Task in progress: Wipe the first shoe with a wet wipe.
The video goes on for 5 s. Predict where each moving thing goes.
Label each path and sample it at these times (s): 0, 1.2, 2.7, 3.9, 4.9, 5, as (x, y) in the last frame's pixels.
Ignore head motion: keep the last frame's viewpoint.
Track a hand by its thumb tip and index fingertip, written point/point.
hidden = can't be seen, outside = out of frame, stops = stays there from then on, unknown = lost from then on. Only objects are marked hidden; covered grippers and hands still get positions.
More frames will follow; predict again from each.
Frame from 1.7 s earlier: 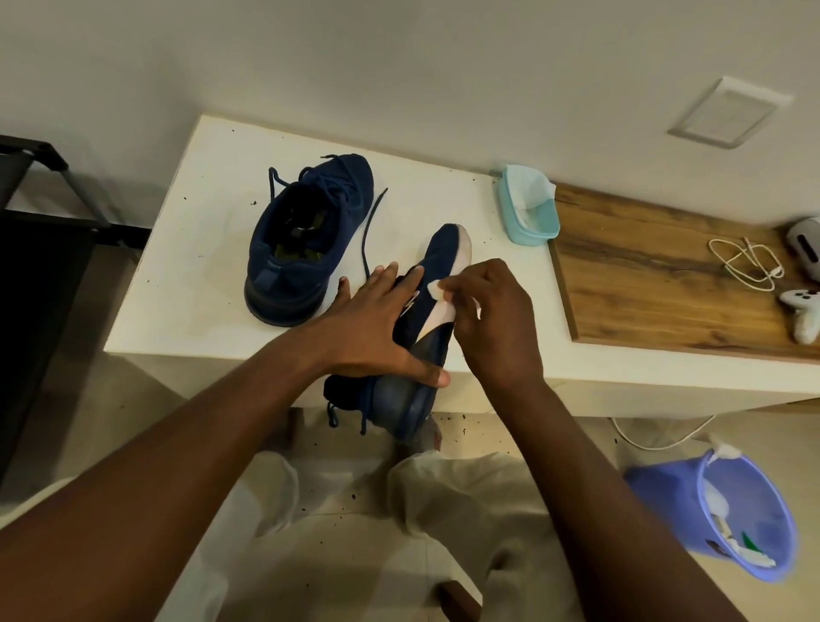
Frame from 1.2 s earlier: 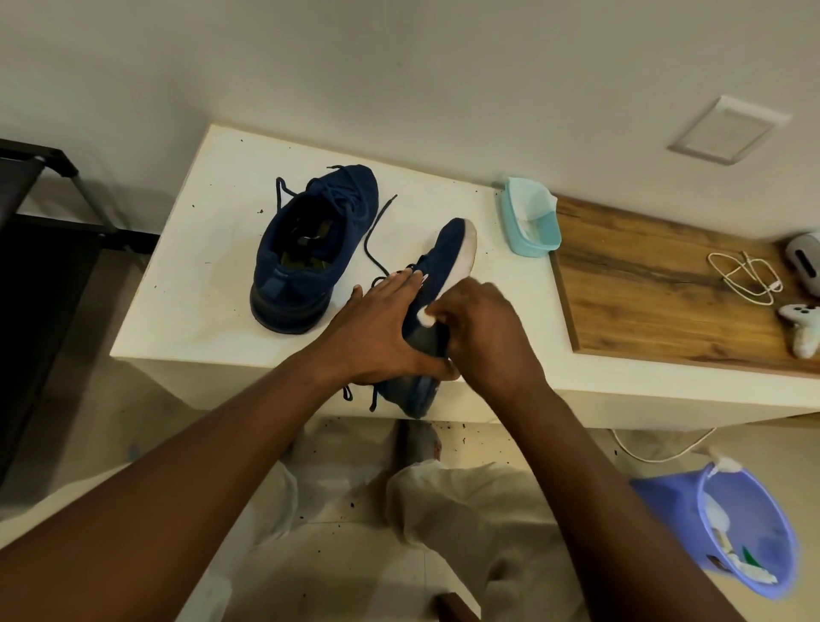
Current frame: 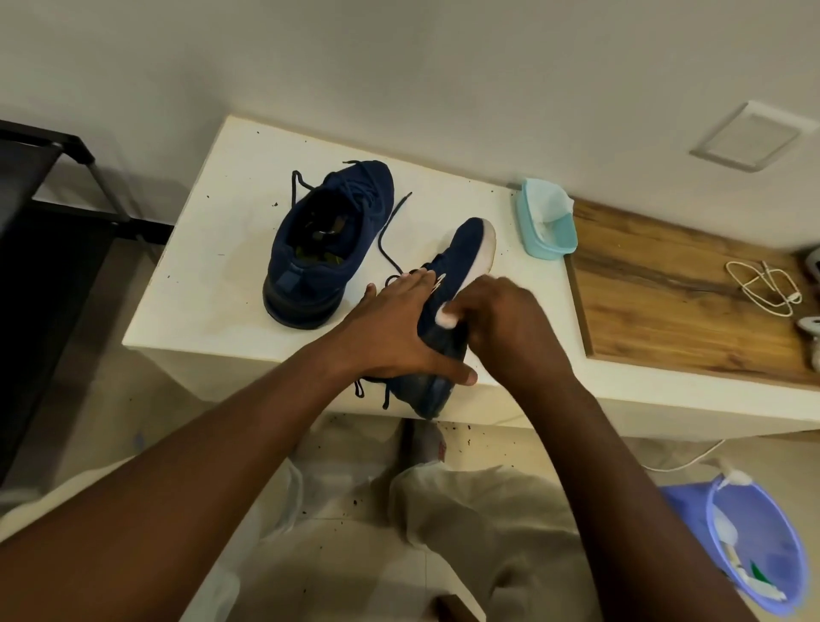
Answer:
stained white wet wipe: (446, 315) (421, 325) (478, 292) (478, 272) (477, 293) (482, 269)
left hand: (471, 376)/(434, 266) (417, 292)/(431, 283) (418, 284)/(410, 263) (439, 307)/(440, 281) (412, 297)/(414, 262) (416, 295)/(415, 256)
right hand: (456, 326)/(446, 307) (439, 327)/(417, 307) (488, 295)/(476, 264) (487, 270)/(477, 255) (482, 295)/(479, 280) (488, 271)/(482, 255)

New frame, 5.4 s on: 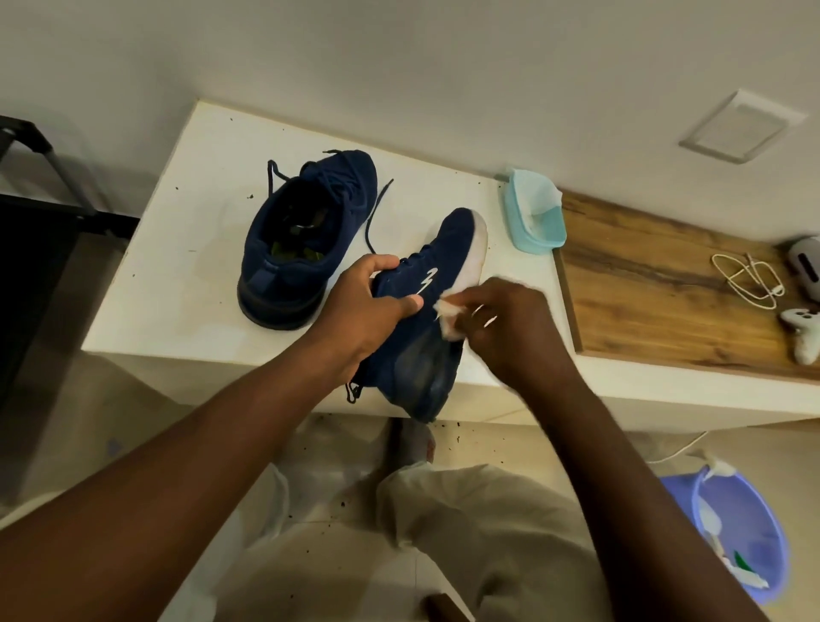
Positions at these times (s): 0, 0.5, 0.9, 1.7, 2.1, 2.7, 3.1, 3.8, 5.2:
stained white wet wipe: (450, 317) (394, 378) (394, 373) (448, 321) (434, 339) (450, 318) (455, 289) (466, 294) (450, 280)
left hand: (422, 293)/(404, 254) (420, 298)/(400, 258) (418, 300)/(398, 259) (422, 297)/(402, 256) (421, 295)/(402, 257) (457, 284)/(454, 287) (446, 274)/(445, 270) (444, 286)/(442, 265) (446, 335)/(442, 282)
right hand: (451, 313)/(441, 297) (404, 407)/(388, 385) (409, 405)/(391, 375) (462, 334)/(448, 314) (449, 342)/(437, 327) (458, 311)/(456, 298) (495, 289)/(487, 279) (514, 277)/(494, 278) (441, 286)/(462, 276)

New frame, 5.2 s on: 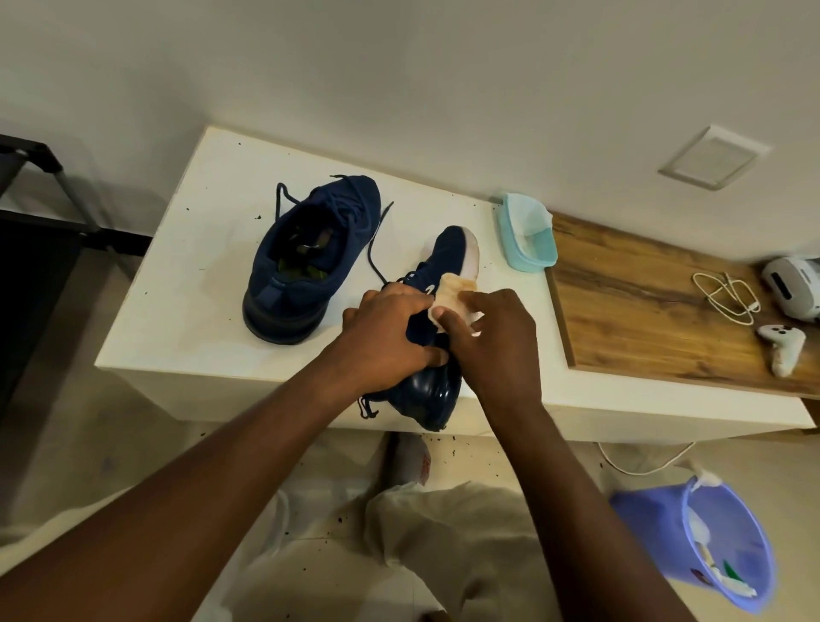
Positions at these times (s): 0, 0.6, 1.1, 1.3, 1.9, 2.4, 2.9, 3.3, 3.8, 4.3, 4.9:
stained white wet wipe: (452, 299) (452, 309) (459, 297) (453, 277) (448, 263) (448, 296) (443, 305) (482, 286) (492, 286) (474, 294) (440, 309)
left hand: (449, 351)/(445, 301) (447, 355)/(440, 306) (443, 352)/(438, 302) (442, 352)/(446, 311) (443, 352)/(434, 310) (443, 351)/(439, 307) (446, 351)/(442, 304) (453, 336)/(408, 283) (423, 312)/(419, 317) (435, 311)/(411, 303) (432, 309)/(416, 302)
right hand: (444, 305)/(463, 295) (467, 308)/(462, 300) (447, 331)/(457, 298) (438, 303)/(462, 267) (449, 284)/(458, 247) (452, 299)/(436, 280) (453, 316)/(435, 286) (501, 282)/(508, 259) (511, 286)/(501, 268) (467, 299)/(471, 285) (456, 334)/(438, 299)

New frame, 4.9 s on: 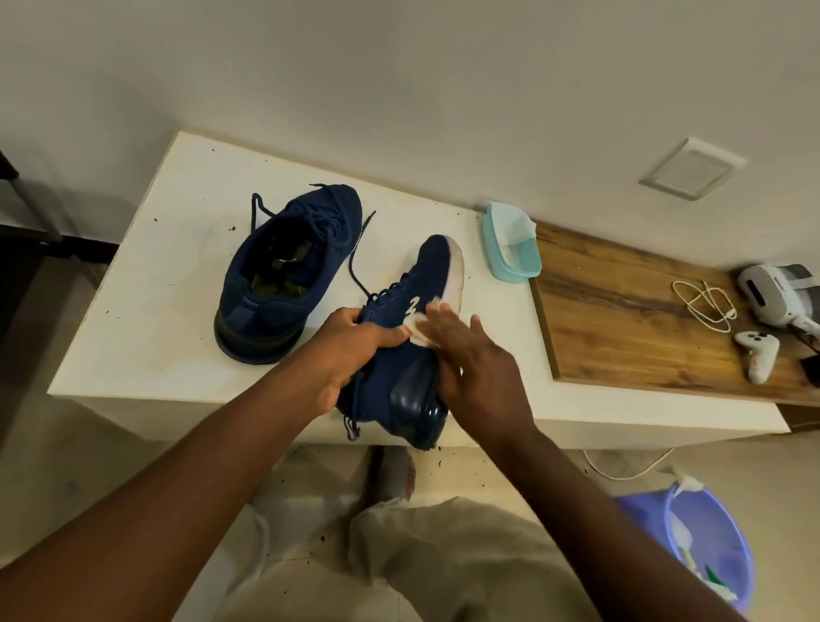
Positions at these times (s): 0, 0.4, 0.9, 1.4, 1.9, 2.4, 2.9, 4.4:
navy blue sneaker: (406, 346) (413, 362) (418, 370) (426, 367) (428, 370) (421, 369) (439, 372) (437, 377)
stained white wet wipe: (422, 326) (469, 294) (479, 326) (419, 372) (402, 425) (431, 360) (469, 283) (474, 321)
left hand: (414, 326)/(397, 318) (433, 327)/(413, 322) (437, 327)/(429, 331) (415, 324)/(433, 330) (430, 339)/(435, 332) (412, 323)/(429, 329) (440, 330)/(459, 329) (451, 337)/(467, 343)
right hand: (439, 352)/(420, 316) (478, 297)/(473, 285) (487, 339)/(478, 319) (438, 396)/(418, 375) (427, 448)/(407, 423) (451, 399)/(439, 365) (466, 304)/(469, 281) (466, 349)/(471, 319)

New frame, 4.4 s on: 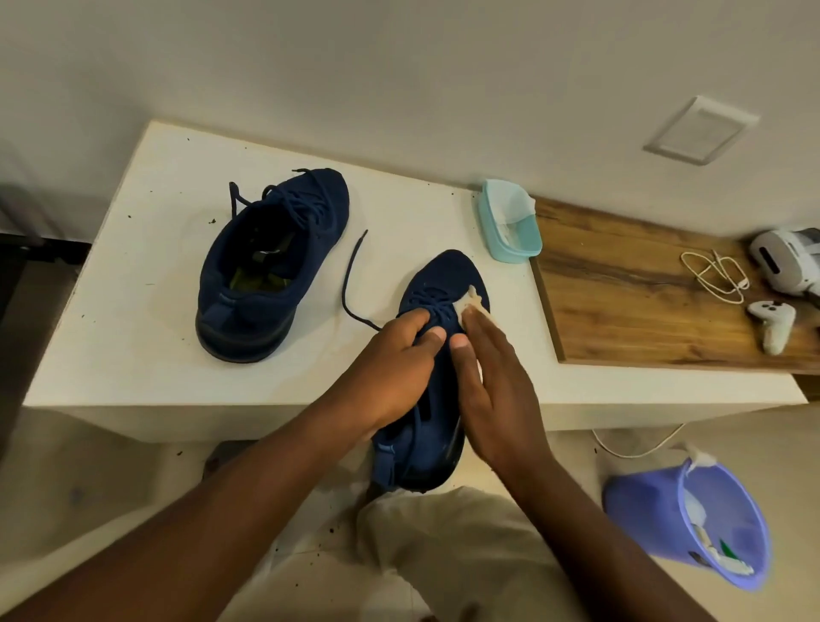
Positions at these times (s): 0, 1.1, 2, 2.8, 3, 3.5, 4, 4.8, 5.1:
navy blue sneaker: (433, 368) (433, 360) (420, 334) (417, 290) (408, 290) (414, 295) stops
stained white wet wipe: (470, 307) (468, 336) (448, 377) (446, 338) (432, 329) (412, 361) (434, 343) (459, 327) (443, 369)
left hand: (446, 325)/(463, 331) (399, 261)/(448, 304) (430, 336)/(428, 323) (429, 289)/(435, 300) (422, 279)/(434, 298) (384, 246)/(419, 273) (395, 252)/(435, 275) (433, 312)/(432, 317) (427, 313)/(423, 294)
right hand: (462, 336)/(467, 304) (452, 393)/(462, 339) (424, 445)/(437, 375) (420, 379)/(455, 312) (406, 365)/(435, 301) (391, 403)/(403, 333) (416, 362)/(448, 307) (463, 346)/(469, 306) (459, 405)/(450, 343)

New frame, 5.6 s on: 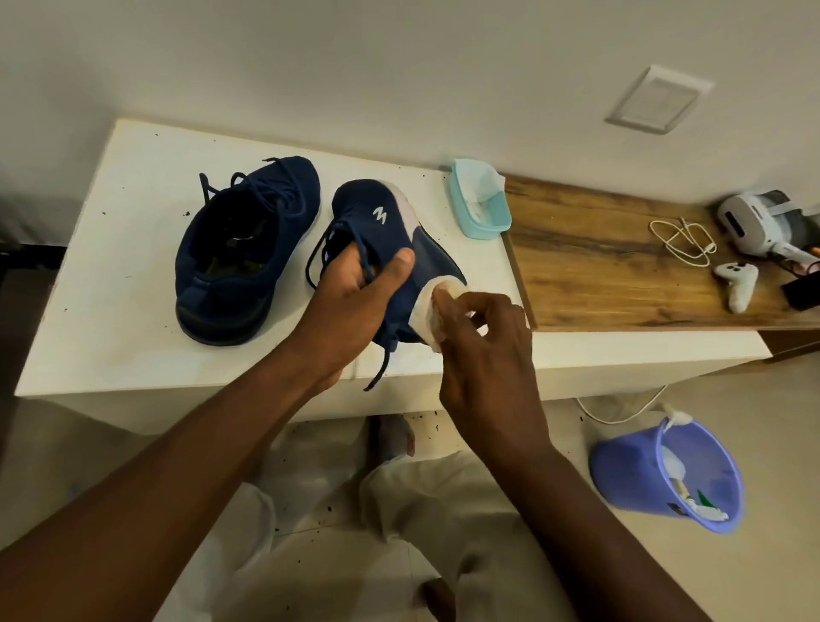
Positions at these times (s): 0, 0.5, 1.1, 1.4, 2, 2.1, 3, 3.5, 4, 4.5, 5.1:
navy blue sneaker: (391, 257) (397, 247) (422, 218) (432, 227) (427, 256) (417, 248) (397, 270) (391, 248) (406, 262) (424, 257) (436, 264)
stained white wet wipe: (434, 309) (445, 271) (467, 171) (484, 205) (485, 173) (484, 187) (455, 185) (448, 208) (465, 246) (501, 249) (474, 175)
left hand: (405, 253)/(407, 248) (405, 234)/(413, 229) (421, 197)/(449, 202) (422, 193)/(441, 207) (444, 180)/(455, 216) (413, 174)/(429, 209) (414, 185)/(444, 215) (382, 159)/(410, 198) (398, 171)/(424, 206) (419, 165)/(434, 211) (431, 218)/(475, 197)
right hand: (442, 347)/(443, 296) (435, 332)/(448, 268) (435, 259)/(458, 172) (441, 292)/(476, 203) (459, 219)/(460, 152) (449, 282)/(467, 174) (410, 286)/(444, 178) (414, 314)/(439, 198) (432, 357)/(468, 220) (530, 318)/(495, 254) (474, 319)/(431, 214)

